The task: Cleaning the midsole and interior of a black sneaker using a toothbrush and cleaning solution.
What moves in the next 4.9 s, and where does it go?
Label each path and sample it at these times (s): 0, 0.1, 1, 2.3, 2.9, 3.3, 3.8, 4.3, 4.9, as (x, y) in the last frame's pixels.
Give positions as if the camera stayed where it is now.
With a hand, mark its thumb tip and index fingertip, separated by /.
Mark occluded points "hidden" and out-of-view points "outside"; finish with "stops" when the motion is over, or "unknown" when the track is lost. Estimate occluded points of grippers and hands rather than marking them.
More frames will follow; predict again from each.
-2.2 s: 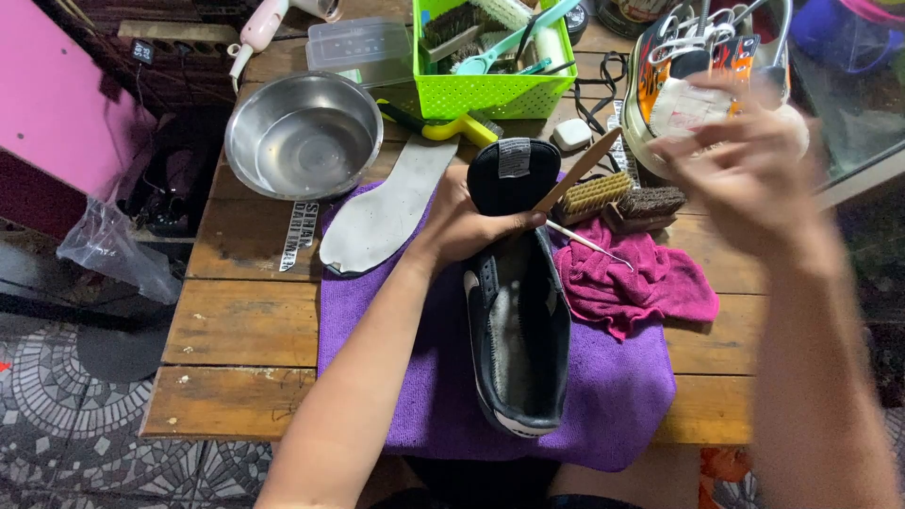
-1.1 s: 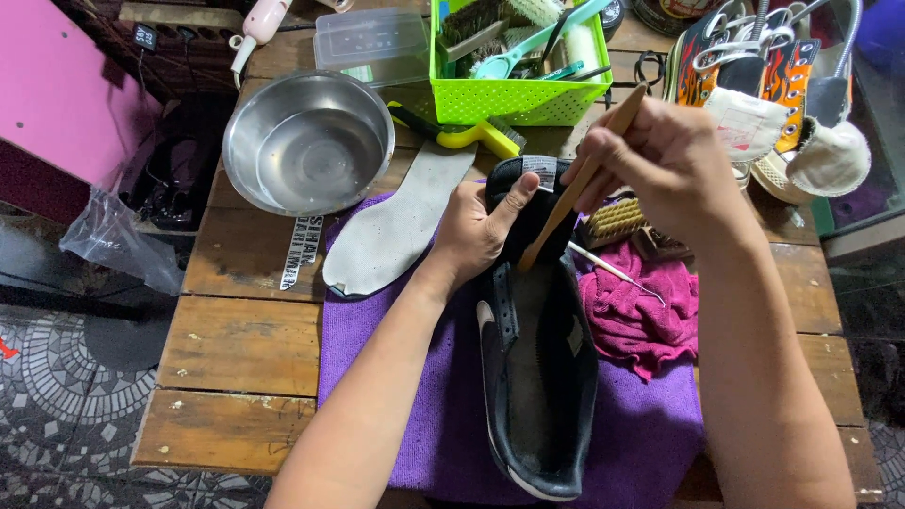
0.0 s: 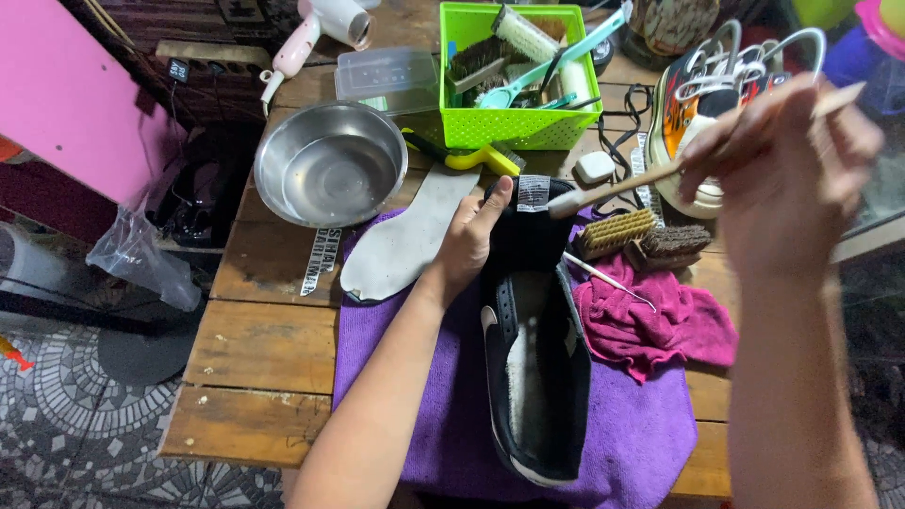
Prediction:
black Nike sneaker: (536, 339) (536, 339) (540, 363) (534, 346) (547, 348) (553, 353) (544, 357) stops
bamboo toothbrush: (679, 164) (664, 202) (732, 309) (618, 238) (671, 260) (642, 298) (600, 313) (687, 230) (600, 331)
left hand: (509, 179)/(529, 189) (520, 183)/(485, 223) (561, 293)/(534, 256) (570, 243)/(524, 245) (526, 358)/(559, 317) (549, 338)/(560, 328) (538, 354)/(563, 345) (515, 379)/(575, 338) (502, 336)/(529, 340)
right hand: (797, 92)/(746, 135) (767, 168)/(706, 182) (827, 292)/(773, 305) (656, 176)/(637, 205) (779, 242)/(711, 297) (672, 307)/(632, 311) (623, 367)/(596, 337) (777, 217)/(701, 249) (598, 376)/(588, 350)

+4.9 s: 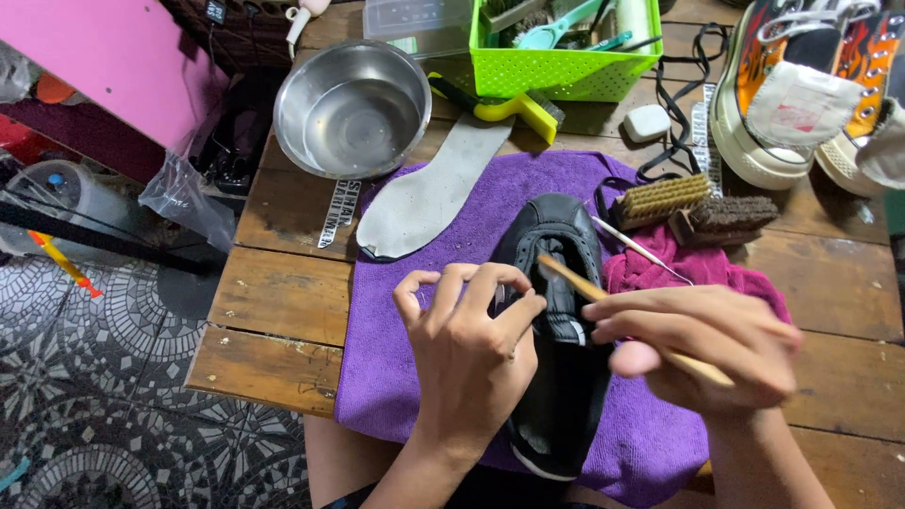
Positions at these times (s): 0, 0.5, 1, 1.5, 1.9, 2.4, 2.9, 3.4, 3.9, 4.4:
black Nike sneaker: (557, 336) (557, 332) (553, 336) (566, 342) (550, 341) (535, 340) (522, 319) stops
bamboo toothbrush: (622, 311) (608, 305) (694, 183) (676, 177) (665, 179) (622, 199) (597, 255) (567, 228) (524, 256) (553, 241)
left hand: (514, 306)/(542, 313) (526, 322)/(518, 287) (500, 221)/(508, 206) (558, 205)/(535, 198) (550, 184)/(559, 182) (492, 310)/(483, 289) (471, 266)/(437, 306) (465, 287)/(437, 320) (463, 294)/(468, 308) (469, 287)/(447, 319)
right hand: (611, 361)/(607, 330) (589, 339)/(586, 308) (755, 182)/(729, 181) (712, 209)/(698, 168) (697, 206)/(685, 171) (655, 223)/(646, 196) (623, 245)/(625, 251) (567, 220)/(600, 215) (523, 241)/(544, 252) (558, 233)/(584, 231)

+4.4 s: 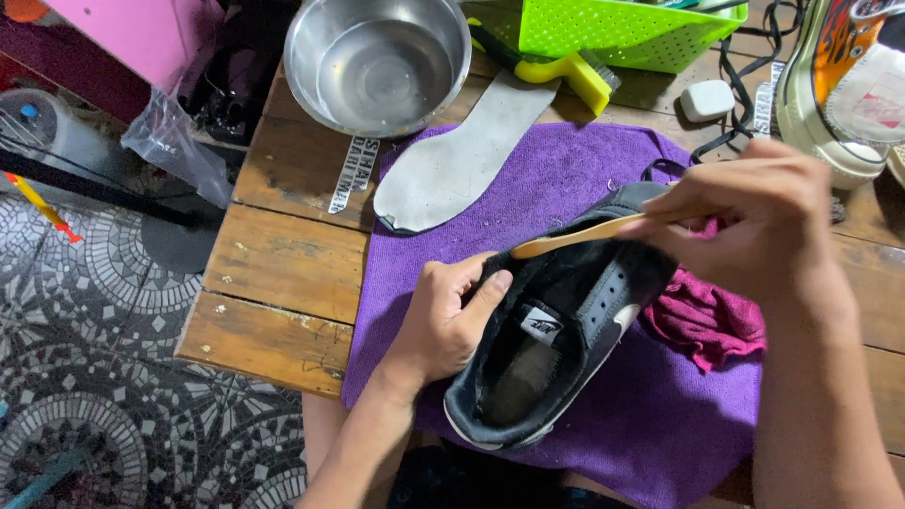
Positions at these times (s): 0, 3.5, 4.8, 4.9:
black Nike sneaker: (559, 318) (603, 291) (597, 284) (593, 278)
bamboo toothbrush: (608, 229) hidden (693, 359) (693, 359)
metal dental pick: (713, 242) (713, 242) (627, 188) (629, 179)
left hand: (508, 273)/(480, 307) (523, 253)/(541, 249) (522, 248)/(515, 222) (519, 240)/(516, 228)

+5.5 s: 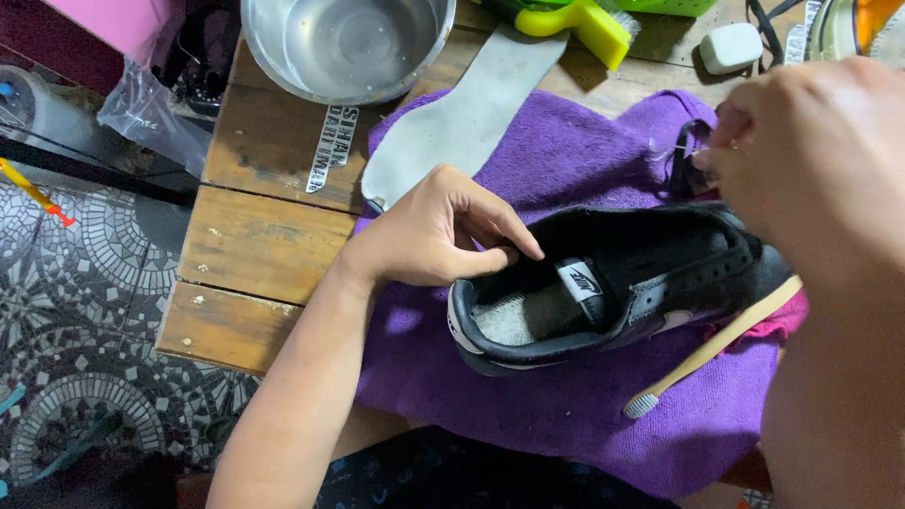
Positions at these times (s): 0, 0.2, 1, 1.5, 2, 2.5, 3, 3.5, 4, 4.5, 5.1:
black Nike sneaker: (611, 286) (613, 284) (617, 270) (613, 274) (581, 276) (599, 288) (631, 273) (597, 286) (589, 285) (582, 281) (589, 298)
metal dental pick: (696, 153) (682, 138) (719, 110) (693, 120) (636, 176) (594, 243) (562, 294) (577, 260) (550, 244) (548, 237) (543, 246)
left hand: (513, 259)/(544, 256) (527, 258)/(542, 251) (495, 248)/(533, 249) (494, 248)/(533, 256) (499, 249)/(531, 252) (501, 240)/(524, 247) (518, 252)/(534, 244) (490, 328)/(533, 227) (477, 321)/(531, 221) (478, 320)/(534, 220) (488, 337)/(538, 228)
right hand: (698, 160)/(721, 157) (703, 139)/(712, 141) (688, 123)/(668, 129) (674, 127)/(651, 138) (617, 193)/(569, 180) (578, 362)/(643, 303) (547, 366)/(577, 271) (555, 329)/(567, 273) (571, 241)/(552, 248) (568, 229)/(558, 237) (580, 231)/(558, 242)

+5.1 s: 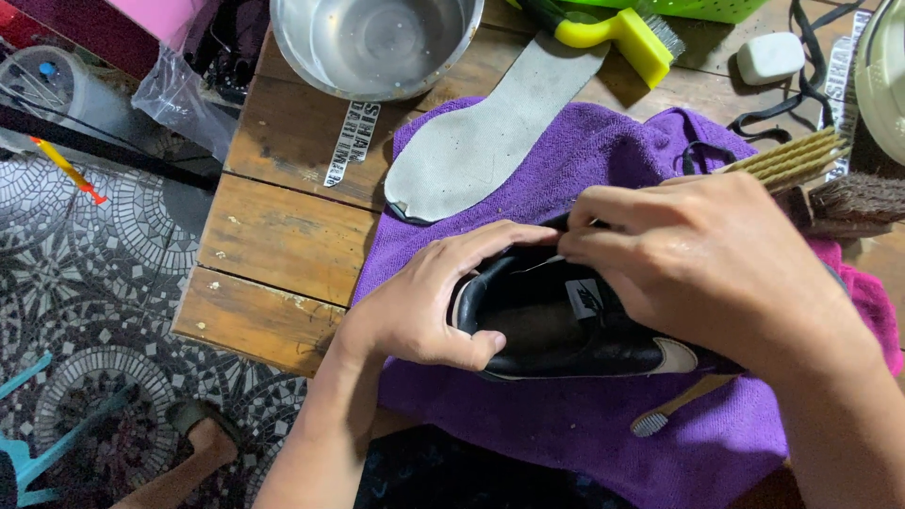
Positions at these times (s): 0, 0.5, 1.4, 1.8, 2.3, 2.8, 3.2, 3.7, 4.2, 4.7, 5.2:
black Nike sneaker: (601, 314) (604, 311) (603, 314) (602, 316) (601, 319) (601, 316) (602, 315) (603, 316) (592, 332) (589, 337) (588, 343)
metal dental pick: (557, 259) (576, 256) (566, 276) (559, 271) (545, 270) (570, 257) (578, 255) (557, 271) (529, 290) (533, 282) (541, 288)
left hand: (495, 347)/(553, 238) (497, 351)/(555, 239) (500, 352)/(555, 238) (501, 358)/(555, 238) (501, 358)/(554, 241) (502, 352)/(554, 238) (499, 354)/(557, 239) (498, 355)/(554, 239) (499, 365)/(552, 244) (499, 369)/(554, 245) (504, 386)/(560, 255)
right hand: (597, 245)/(574, 254) (595, 243)/(589, 258) (591, 262)/(594, 273) (600, 262)/(583, 274) (593, 269)/(577, 276) (612, 259)/(603, 269) (622, 246)/(611, 265) (598, 257)/(589, 273) (564, 278)/(550, 286) (570, 275)/(576, 291) (571, 284)/(588, 297)

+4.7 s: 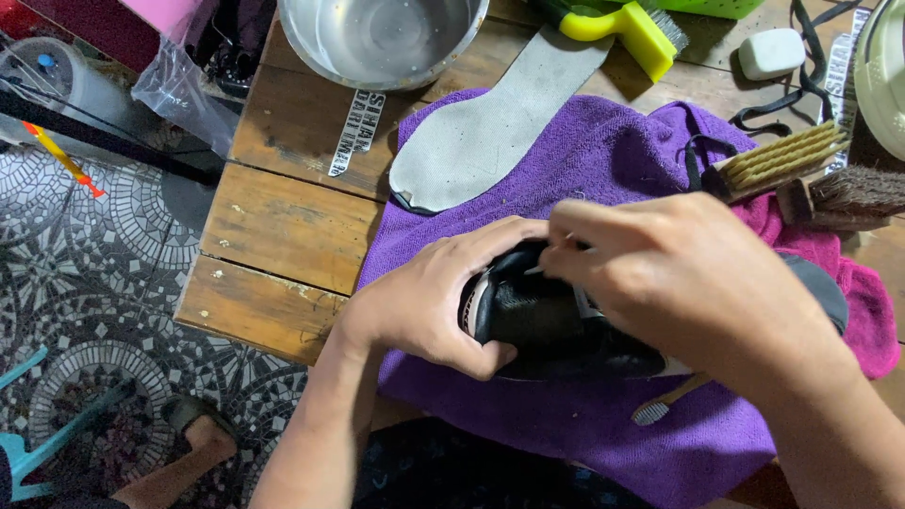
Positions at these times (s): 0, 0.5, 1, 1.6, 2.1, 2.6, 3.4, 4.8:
black Nike sneaker: (594, 322) (593, 328) (608, 313) (607, 308) (617, 307) (670, 248) (659, 250) (650, 268)
metal dental pick: (539, 269) (547, 274) (591, 256) (567, 255) (597, 241) (656, 177) (620, 184) (635, 193)
left hand: (504, 354)/(560, 233) (509, 371)/(565, 242) (501, 347)/(568, 234) (504, 342)/(566, 229) (506, 345)/(567, 233) (547, 258)/(636, 161) (537, 253)/(632, 156) (537, 251)/(634, 171)
right hand: (576, 262)/(581, 277) (576, 271)/(593, 284) (634, 249)/(643, 271) (609, 242)/(612, 261) (604, 223)/(608, 244) (675, 155)/(675, 173) (656, 170)/(653, 185) (682, 177)/(697, 222)

